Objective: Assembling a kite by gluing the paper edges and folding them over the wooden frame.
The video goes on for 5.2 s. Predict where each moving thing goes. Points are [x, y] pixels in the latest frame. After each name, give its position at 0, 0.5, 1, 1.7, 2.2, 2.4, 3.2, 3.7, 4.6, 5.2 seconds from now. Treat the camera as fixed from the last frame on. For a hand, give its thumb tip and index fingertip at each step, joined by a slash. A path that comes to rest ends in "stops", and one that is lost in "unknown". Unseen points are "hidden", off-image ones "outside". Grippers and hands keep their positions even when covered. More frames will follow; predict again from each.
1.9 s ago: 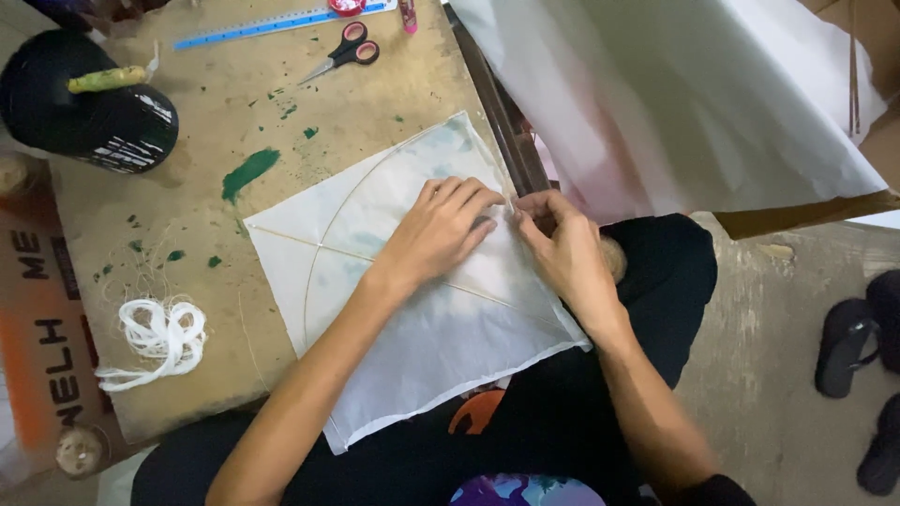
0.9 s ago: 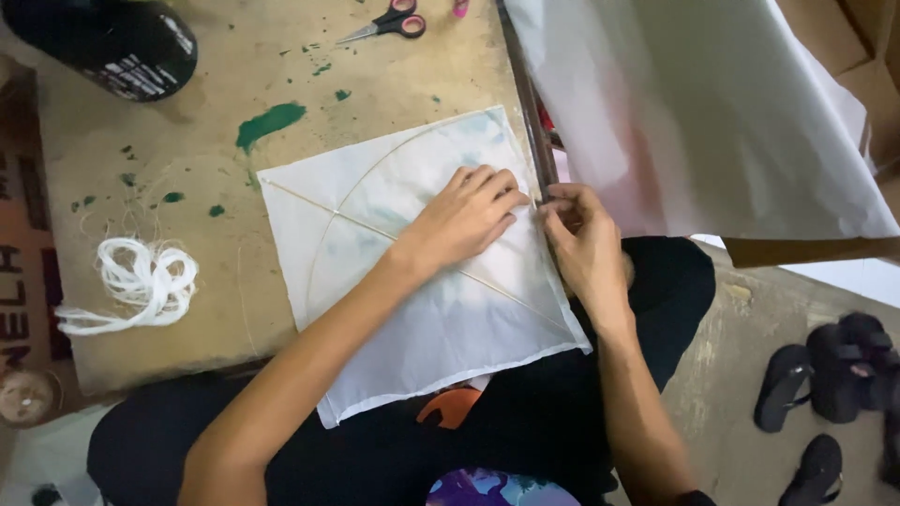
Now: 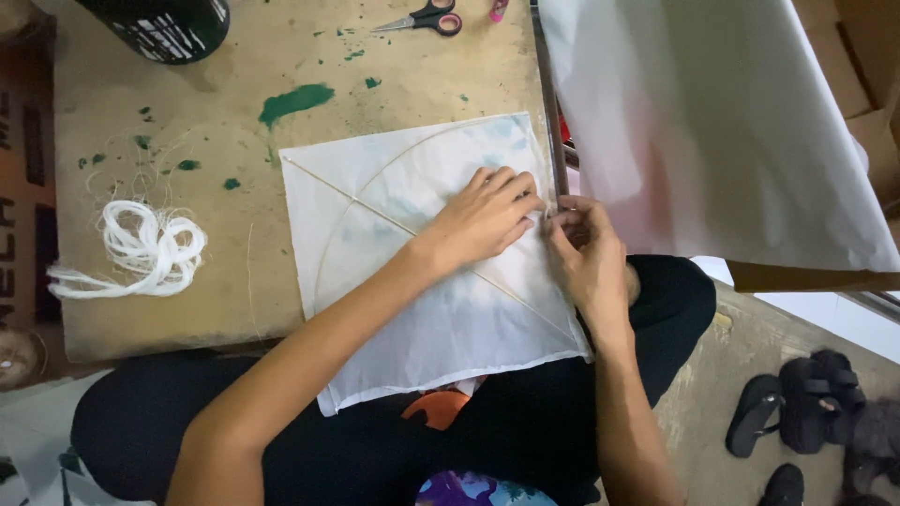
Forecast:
left hand: [528, 220]/[532, 210] [542, 209]/[530, 202] [542, 202]/[530, 198] [537, 205]/[531, 203] [554, 228]/[571, 209] [552, 234]/[568, 219] [549, 261]/[556, 252] [526, 153]/[541, 148] [514, 160]/[526, 157] [524, 160]/[532, 154]
right hand: [547, 226]/[559, 204] [552, 239]/[554, 212] [550, 234]/[560, 213] [549, 238]/[560, 216] [553, 245]/[567, 219] [561, 250]/[582, 217] [562, 268]/[581, 233] [524, 187]/[534, 157] [518, 199]/[538, 163] [533, 188]/[552, 159]

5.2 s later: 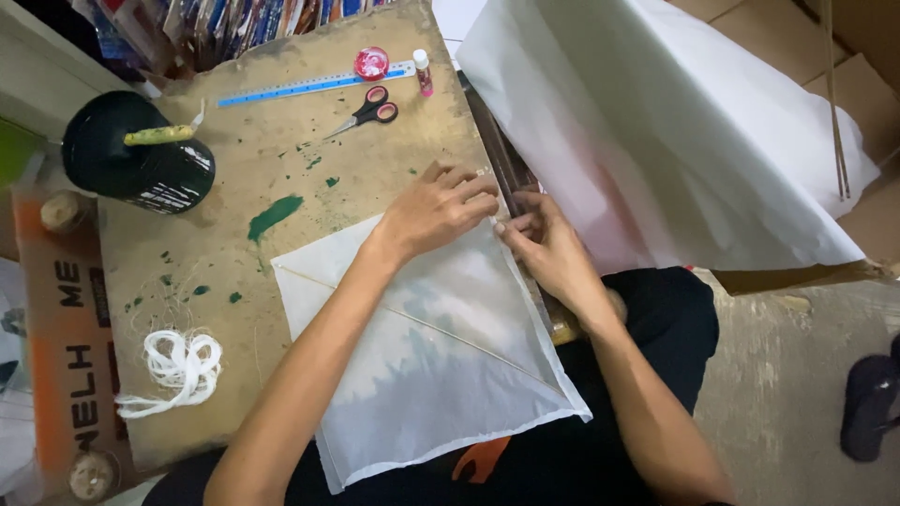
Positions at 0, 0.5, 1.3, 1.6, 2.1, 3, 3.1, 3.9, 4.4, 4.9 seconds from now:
white paper kite with wooden frame: [426, 335] [425, 336] [429, 342] [428, 344] [430, 347] [448, 348] stops
left hand: [490, 209]/[494, 202] [483, 200]/[498, 193] [490, 170]/[491, 173] [494, 184]/[495, 182] [493, 190]/[495, 178] [497, 183]/[500, 180] [498, 185]/[503, 182] [500, 191]/[500, 190] [496, 191]/[500, 190] [493, 190]/[498, 188]
right hand: [503, 232]/[519, 199] [501, 239]/[516, 199] [501, 228]/[521, 194] [497, 206]/[510, 187] [512, 198]/[524, 173] [511, 194]/[527, 168] [508, 196]/[524, 169] [516, 199]/[529, 172] [510, 203]/[502, 205] [511, 206]/[508, 211]

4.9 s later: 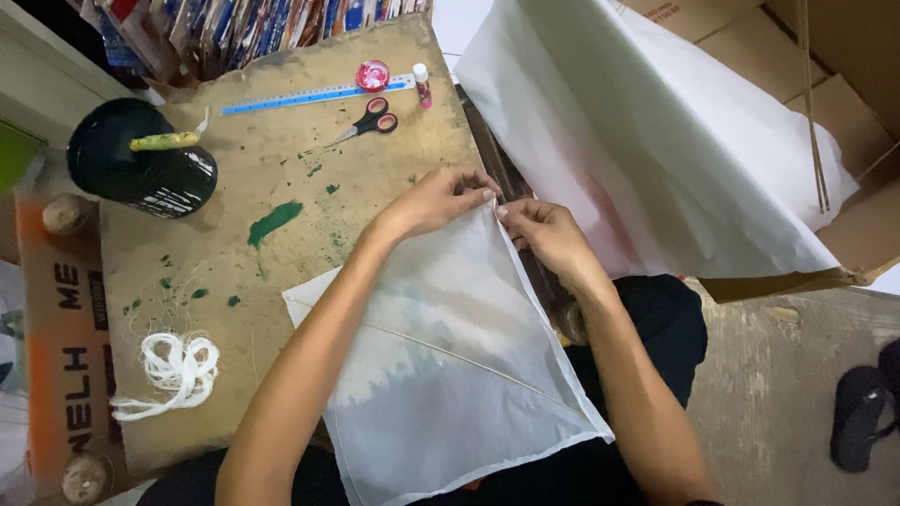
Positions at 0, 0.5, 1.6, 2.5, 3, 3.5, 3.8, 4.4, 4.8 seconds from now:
white paper kite with wooden frame: [440, 354] [441, 354] [446, 355] [444, 349] [440, 342] [439, 334] [437, 330] [428, 319] [423, 318]
left hand: [486, 197]/[492, 196] [485, 194]/[488, 194] [494, 197]/[490, 193] [504, 204]/[515, 186] [504, 220]/[497, 215] [514, 243]/[507, 243] [510, 233]/[502, 230] [519, 254]/[508, 245] [513, 253]/[511, 253]
right hand: [504, 213]/[501, 217] [505, 215]/[500, 217] [504, 223]/[507, 214] [505, 236]/[514, 213] [518, 264]/[525, 231] [519, 271]/[531, 237] [532, 289]/[546, 252] [542, 324]/[560, 285] [543, 359]/[553, 320]

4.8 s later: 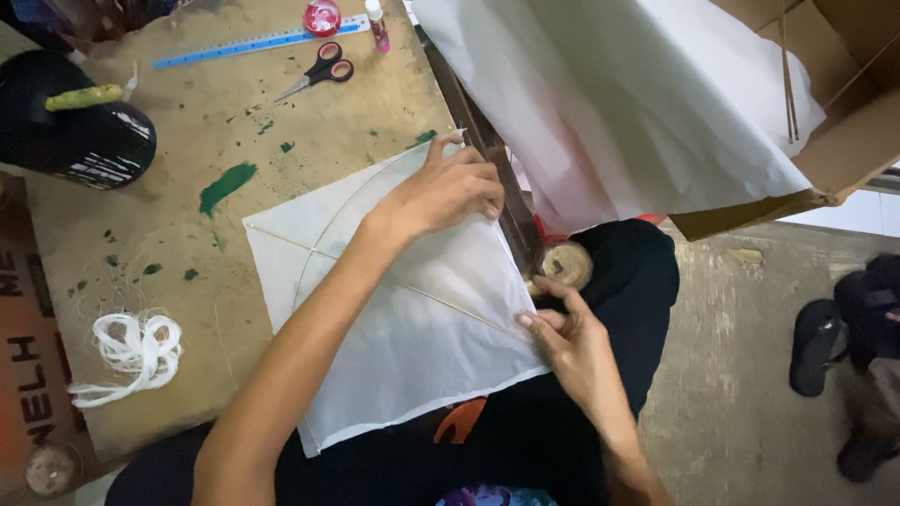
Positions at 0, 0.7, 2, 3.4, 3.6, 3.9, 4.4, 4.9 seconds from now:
white paper kite with wooden frame: [398, 288] [368, 281] [343, 227] [359, 234] [366, 237] [368, 241] [363, 242] [379, 241]
left hand: [490, 215]/[487, 215] [492, 312]/[480, 243] [432, 320]/[450, 304] [467, 244]/[466, 211] [458, 188]/[447, 151] [438, 177]/[428, 153] [448, 165]/[425, 127] [451, 151]/[440, 125]
right hand: [524, 323]/[533, 283] [447, 464]/[436, 448] [501, 323]/[488, 313] [511, 307]/[511, 297] [519, 315]/[514, 300] [524, 319]/[514, 298] [521, 322]/[511, 298] [426, 79]/[428, 43]

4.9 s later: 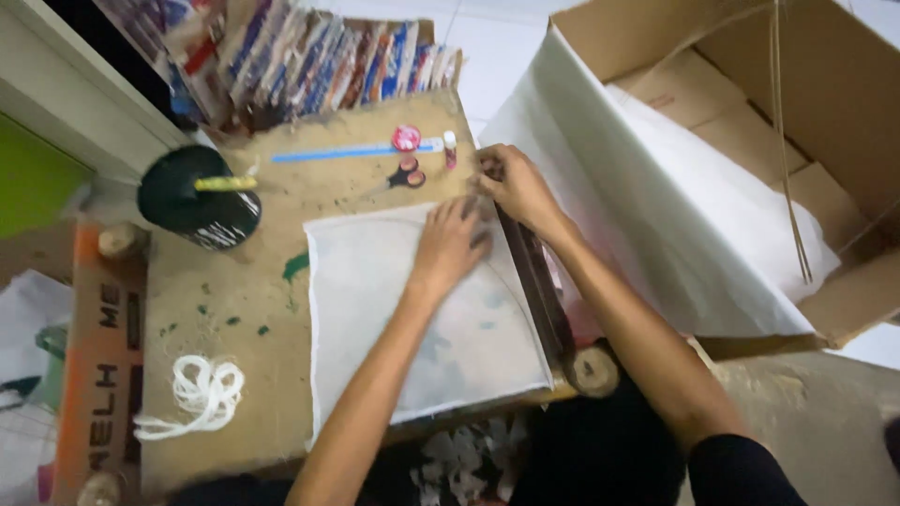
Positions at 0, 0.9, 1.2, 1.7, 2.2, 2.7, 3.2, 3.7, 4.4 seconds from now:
pink glue stick: [450, 150] [494, 170] [490, 174] [498, 171] [489, 185] [493, 201] [509, 208] [505, 221] [514, 232]
left hand: [490, 240]/[484, 219] [488, 231]/[484, 214] [490, 230]/[484, 215] [497, 234]/[482, 218] [501, 243]/[485, 210] [501, 257]/[482, 217] [505, 265]/[488, 208] [507, 272]/[495, 221] [511, 289]/[494, 240]
right hand: [477, 183]/[481, 158] [487, 189]/[502, 182] [484, 193]/[502, 184] [493, 187]/[509, 181] [488, 204]/[500, 194] [494, 225]/[504, 213] [502, 231]/[512, 222] [506, 238]/[512, 230] [507, 248]/[512, 228]

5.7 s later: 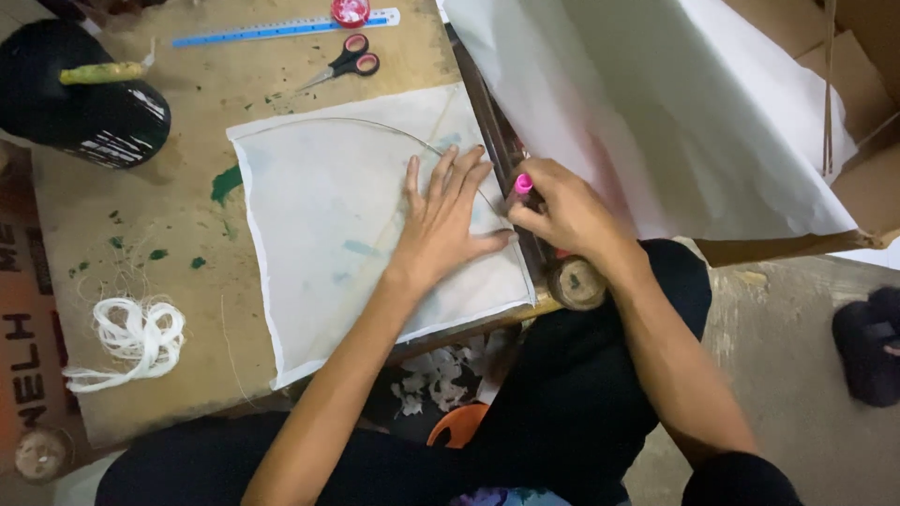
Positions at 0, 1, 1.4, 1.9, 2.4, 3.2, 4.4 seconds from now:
white paper kite with wooden frame: [377, 229] [376, 228] [374, 222] [374, 217] [368, 212] [369, 207] [385, 248]
pink glue stick: [522, 190] [532, 212] [530, 217] [534, 252] [541, 264] [548, 274] [422, 58]
left hand: [513, 243]/[488, 167] [511, 255]/[491, 176] [512, 262]/[494, 179] [508, 262]/[494, 180] [516, 278]/[508, 205] [516, 268]/[503, 206] [431, 119]/[425, 74]
right hand: [514, 211]/[515, 188] [525, 234]/[518, 211] [521, 241]/[517, 219] [533, 266]/[527, 251] [533, 273]/[529, 258] [541, 285]/[539, 269] [422, 79]/[425, 49]

